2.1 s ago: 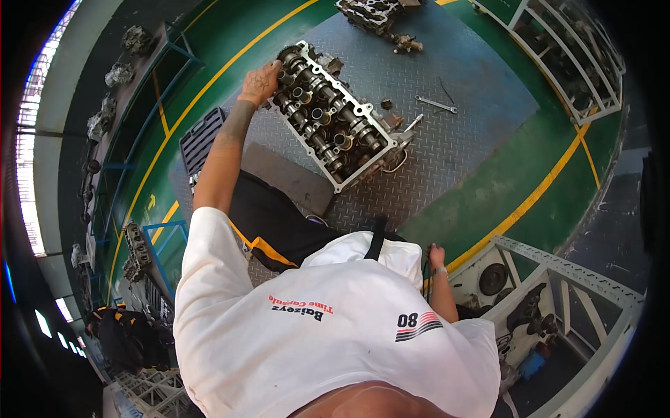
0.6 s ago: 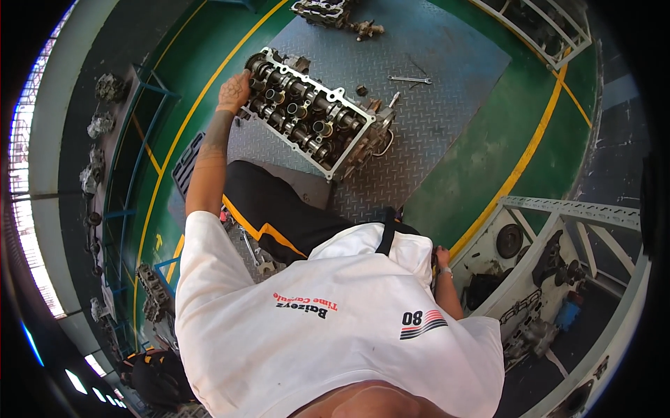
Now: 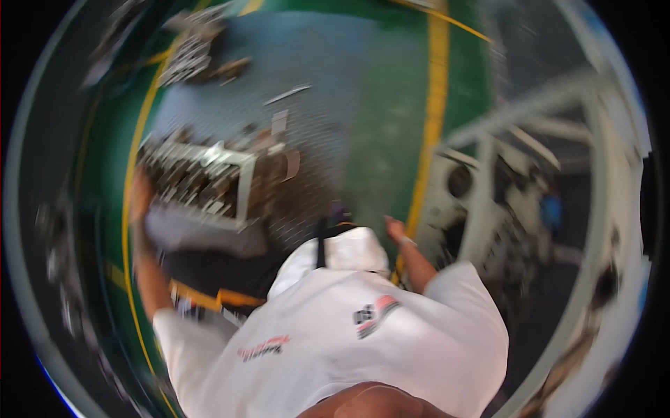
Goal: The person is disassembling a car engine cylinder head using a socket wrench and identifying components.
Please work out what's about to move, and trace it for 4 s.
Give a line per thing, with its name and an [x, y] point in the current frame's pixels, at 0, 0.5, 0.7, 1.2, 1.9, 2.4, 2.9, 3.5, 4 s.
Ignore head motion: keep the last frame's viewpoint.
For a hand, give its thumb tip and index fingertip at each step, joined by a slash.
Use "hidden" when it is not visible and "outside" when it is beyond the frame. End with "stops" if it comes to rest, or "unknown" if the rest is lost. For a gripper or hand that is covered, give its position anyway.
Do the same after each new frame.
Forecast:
small dark bolts: hidden [389, 199] [441, 168] [400, 197] [378, 197] [375, 187] [367, 185] [359, 185] [364, 192]
left hand: [146, 183]/[143, 170] [141, 177]/[137, 166] [145, 171]/[140, 162] [148, 175]/[145, 167] [151, 167]/[151, 168] [150, 168]/[146, 161] [146, 174]/[145, 168] [148, 168]/[143, 169] [147, 176]/[147, 169]
right hand: [386, 216]/[386, 227] [393, 189]/[388, 195] [445, 163]/[440, 167] [405, 185]/[402, 190] [382, 189]/[378, 190] [381, 181]/[375, 178] [368, 182]/[362, 179] [358, 182]/[353, 183] [364, 187]/[359, 188]

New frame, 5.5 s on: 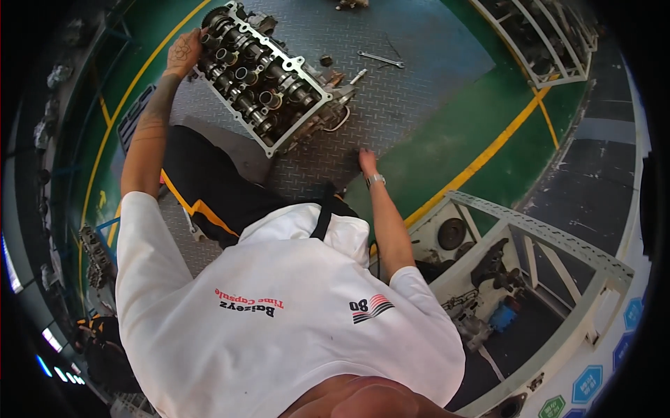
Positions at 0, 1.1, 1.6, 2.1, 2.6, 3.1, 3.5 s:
bent chrome speed handle wrench: hidden [385, 131] [474, 21] outside outside outside hidden
left hand: [201, 36]/[200, 33] [200, 34]/[197, 34] [211, 31]/[208, 31] [200, 4]/outside outside outside outside
right hand: [363, 145]/[360, 148] [387, 156]/[391, 151] outside/[482, 7] outside outside unknown

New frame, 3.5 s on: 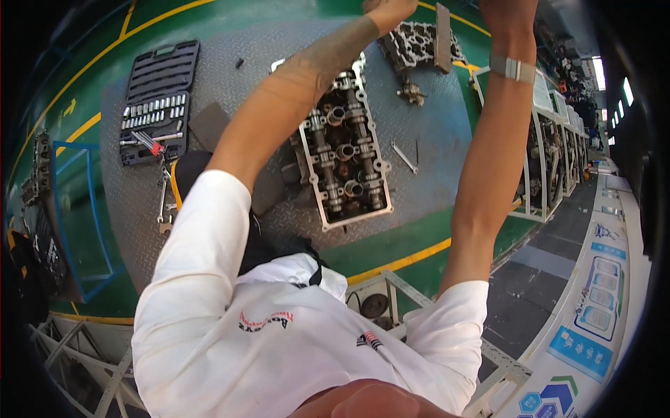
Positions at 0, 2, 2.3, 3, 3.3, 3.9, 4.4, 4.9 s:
bent chrome speed handle wrench: hidden hidden hidden [381, 42] [517, 134] [389, 279] [341, 300] [332, 306]
left hand: outside [448, 45]/[450, 43] unknown

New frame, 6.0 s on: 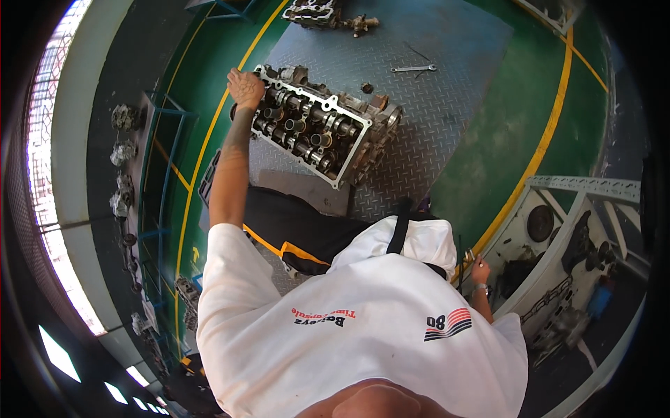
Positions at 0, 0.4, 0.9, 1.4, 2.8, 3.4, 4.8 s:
bent chrome speed handle wrench: [466, 261] [468, 253] [469, 253] [469, 251] [471, 248] [477, 230] [431, 104]
right hand: [479, 253]/[477, 261] [478, 249]/[475, 259] [478, 251]/[475, 260] [478, 249]/[475, 259] [478, 246]/[475, 255] [483, 229]/[480, 241] [423, 137]/[432, 136]

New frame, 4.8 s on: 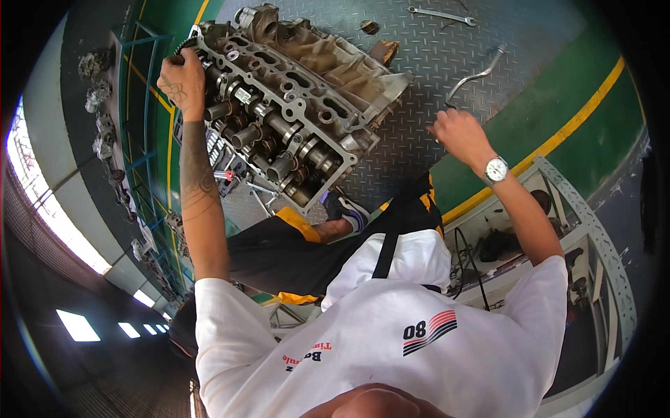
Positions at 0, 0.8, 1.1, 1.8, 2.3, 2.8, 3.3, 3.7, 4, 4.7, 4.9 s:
bent chrome speed handle wrench: [459, 86] [444, 58] stops
small dark metal engine part: [370, 27] [362, 30] [305, 31] [286, 34] [350, 34] [416, 45] [474, 64] [480, 81] [479, 80] stops
left hand: [182, 45]/[181, 60] [183, 46]/[181, 62] [182, 47]/[181, 62] [183, 49]/[181, 63] [182, 49]/[178, 62] [184, 48]/[179, 60] [174, 57]/[171, 64] [166, 54]/[160, 61] [163, 56]/[159, 71] [182, 47]/[181, 64] [184, 48]/[184, 61]
right hand: [434, 131]/[447, 131] [352, 26]/[368, 25] [311, 31]/[310, 21] [292, 32]/[295, 28] [292, 31]/[291, 28] [325, 30]/[323, 27] [471, 67]/[478, 70] [476, 84]/[484, 89] stops

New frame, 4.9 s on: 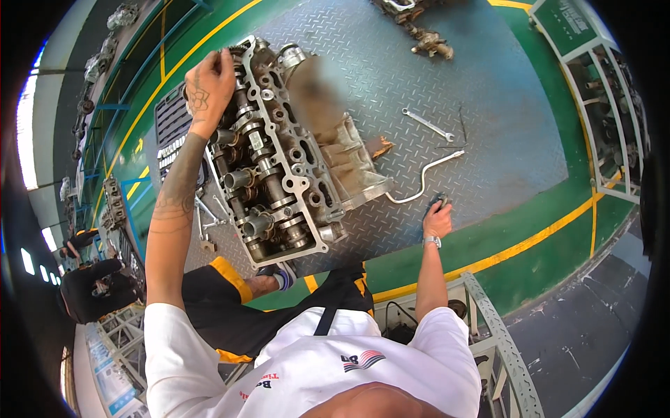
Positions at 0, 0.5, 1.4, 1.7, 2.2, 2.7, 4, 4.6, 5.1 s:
small dark metal engine part: [440, 201] [438, 200] [439, 199] [450, 108] hidden hidden hidden hidden hidden
left hand: [232, 52]/[222, 62] [234, 51]/[222, 63] [238, 51]/[224, 58] [234, 42]/[221, 57] [233, 47]/[222, 60] [231, 48]/[218, 59] [168, 65]/[169, 83] [167, 100]/[173, 99] [208, 75]/[207, 72]
right hand: [440, 201]/[446, 207] [440, 200]/[445, 206] [440, 198]/[444, 204] [452, 135]/[454, 139] [439, 195]/[440, 201] [439, 194]/[442, 200] [441, 193]/[443, 200] [456, 192]/[454, 196] [215, 63]/[227, 40]

